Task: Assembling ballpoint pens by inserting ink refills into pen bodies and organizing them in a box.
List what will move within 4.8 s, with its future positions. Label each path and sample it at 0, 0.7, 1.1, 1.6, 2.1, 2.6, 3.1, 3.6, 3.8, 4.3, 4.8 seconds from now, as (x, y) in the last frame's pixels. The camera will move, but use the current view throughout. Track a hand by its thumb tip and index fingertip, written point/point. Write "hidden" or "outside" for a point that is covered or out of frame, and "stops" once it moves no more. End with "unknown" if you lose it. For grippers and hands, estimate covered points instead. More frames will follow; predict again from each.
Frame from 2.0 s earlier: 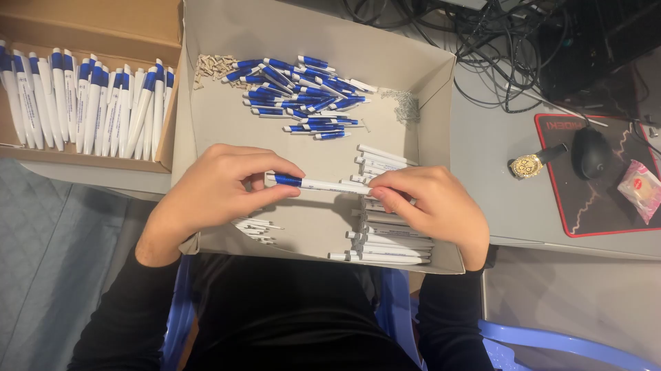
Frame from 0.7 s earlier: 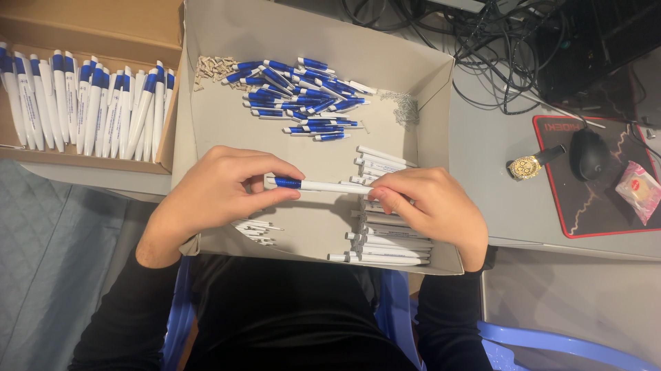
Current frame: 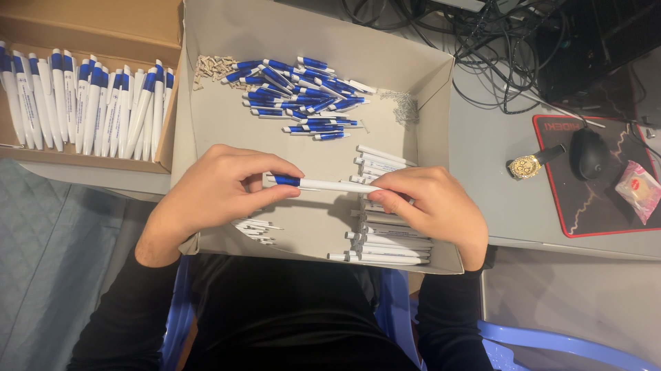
right hand: (376, 191)/(372, 201) (375, 193)/(372, 199) (378, 191)/(369, 196) (375, 187)/(383, 212) (377, 192)/(372, 198) (375, 189)/(387, 215) (376, 197)/(369, 194) (376, 197)/(367, 194) (379, 191)/(368, 188) (380, 191)/(380, 210) (382, 187)/(375, 206)

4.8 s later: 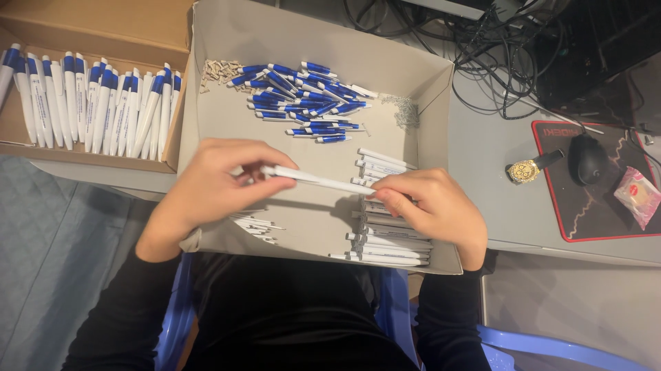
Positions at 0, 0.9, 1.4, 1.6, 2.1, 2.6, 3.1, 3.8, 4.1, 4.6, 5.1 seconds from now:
white ballpoint pen with blue top: (322, 181) (78, 105) (14, 85) (19, 81) (10, 92) (16, 89) (32, 80) stops
thin white ink refill: hidden hidden hidden hidden hidden hidden hidden hidden hidden (360, 103) (368, 127)
right hand: (382, 186)/(374, 205) (386, 195)/(377, 196) (387, 192)/(383, 198) (389, 192)/(386, 200) (391, 192)/(385, 200) (395, 195)/(381, 201) (390, 192)/(377, 197) (390, 193)/(379, 201) (389, 193)/(377, 201) (384, 198)/(372, 200) (384, 194)/(374, 200)

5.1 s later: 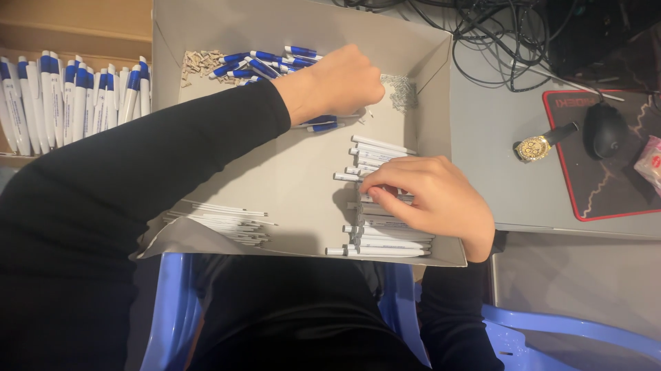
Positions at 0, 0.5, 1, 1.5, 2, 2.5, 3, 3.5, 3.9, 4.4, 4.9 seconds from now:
thin white ink refill: (362, 111) (362, 112) (361, 116) (366, 106) (354, 183) hidden hidden hidden hidden hidden hidden
left hand: (347, 87)/(346, 98) (343, 88)/(347, 101) (350, 95)/(352, 103) (350, 92)/(352, 83) (343, 180)/(351, 153) (352, 178)/(346, 158) (322, 164)/(328, 168) (319, 171)/(331, 169) (319, 169)/(329, 168) (337, 177)/(343, 168) (357, 173)/(358, 168)
right hand: (376, 187)/(367, 193) (377, 187)/(367, 194) (377, 187)/(368, 193) (381, 183)/(370, 186) (373, 185)/(371, 184) (379, 178)/(376, 189) (379, 174)/(366, 186) (378, 174)/(365, 185) stops

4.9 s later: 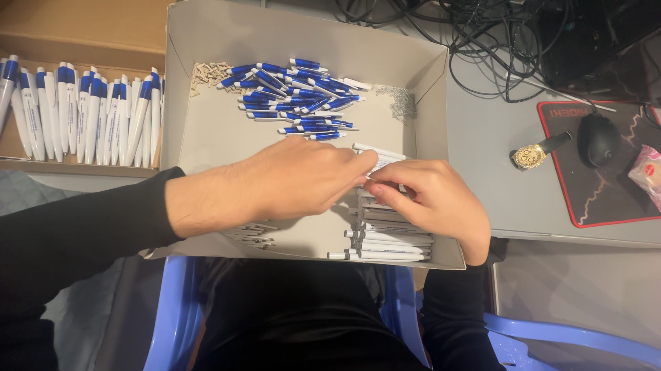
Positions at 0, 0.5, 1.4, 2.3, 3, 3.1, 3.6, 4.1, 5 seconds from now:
thin white ink refill: hidden (319, 170) (299, 161) (307, 156) (312, 161) (315, 162) hidden hidden hidden
white pen barrel: hidden hidden hidden (371, 166) (347, 172) (339, 171) (331, 176) (328, 182) (329, 188)
left hand: (359, 176)/(359, 172) (326, 167)/(318, 163) (301, 160)/(296, 159) (302, 156)/(300, 155) (311, 164)/(310, 164) (313, 166)/(312, 161) (308, 166)/(308, 160) (314, 183)/(315, 158) (187, 74)/(196, 85)
right hand: (379, 183)/(370, 189) (389, 170)/(375, 180) (381, 149)/(378, 148) (362, 175)/(352, 166) (351, 180)/(344, 172) (348, 179)/(341, 171) (339, 179)/(333, 176) (330, 188)/(340, 189) (333, 195)/(338, 194)

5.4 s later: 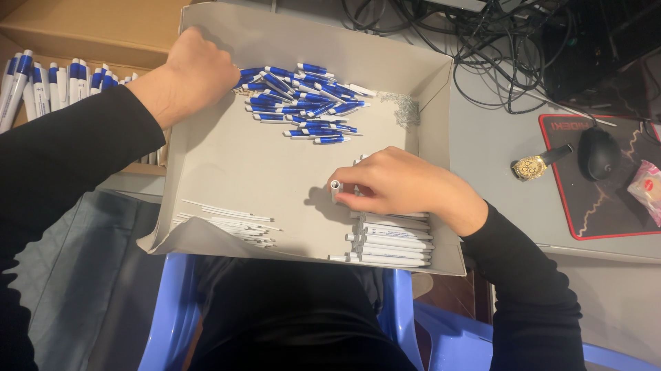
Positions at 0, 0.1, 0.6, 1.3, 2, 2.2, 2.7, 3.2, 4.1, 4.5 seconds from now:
left hand: (190, 77)/(202, 92) (188, 75)/(201, 90) (238, 88)/(238, 88) (307, 164)/(314, 168) (320, 172)/(331, 175) (317, 174)/(324, 177) (329, 180)/(333, 181) (314, 152)/(330, 154) (286, 137)/(283, 126) (278, 130)/(276, 120)

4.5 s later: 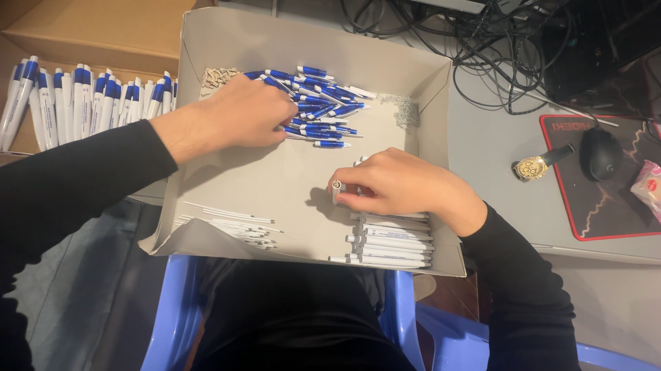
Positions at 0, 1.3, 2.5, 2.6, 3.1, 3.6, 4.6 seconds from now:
white pen barrel: (337, 191) (343, 171) (346, 172) (346, 171) (349, 165) (350, 167) (336, 178)
small beige click piece: (337, 184) (327, 160) (324, 164) (323, 164) hidden hidden hidden
blue pen top with white clip: hidden (306, 153) (308, 158) (307, 158) (308, 165) (307, 168) hidden
left hand: (278, 133)/(275, 123) (286, 151)/(284, 166) (287, 155)/(287, 168) (287, 156)/(283, 170) (286, 170)/(290, 179) (320, 179)/(323, 180) (293, 177)/(297, 194)
right hand: (343, 197)/(339, 195) (346, 176)/(362, 184) (345, 175)/(357, 184) (344, 174)/(351, 181) (341, 167)/(322, 165) (341, 174)/(331, 175) (372, 180)/(358, 173)

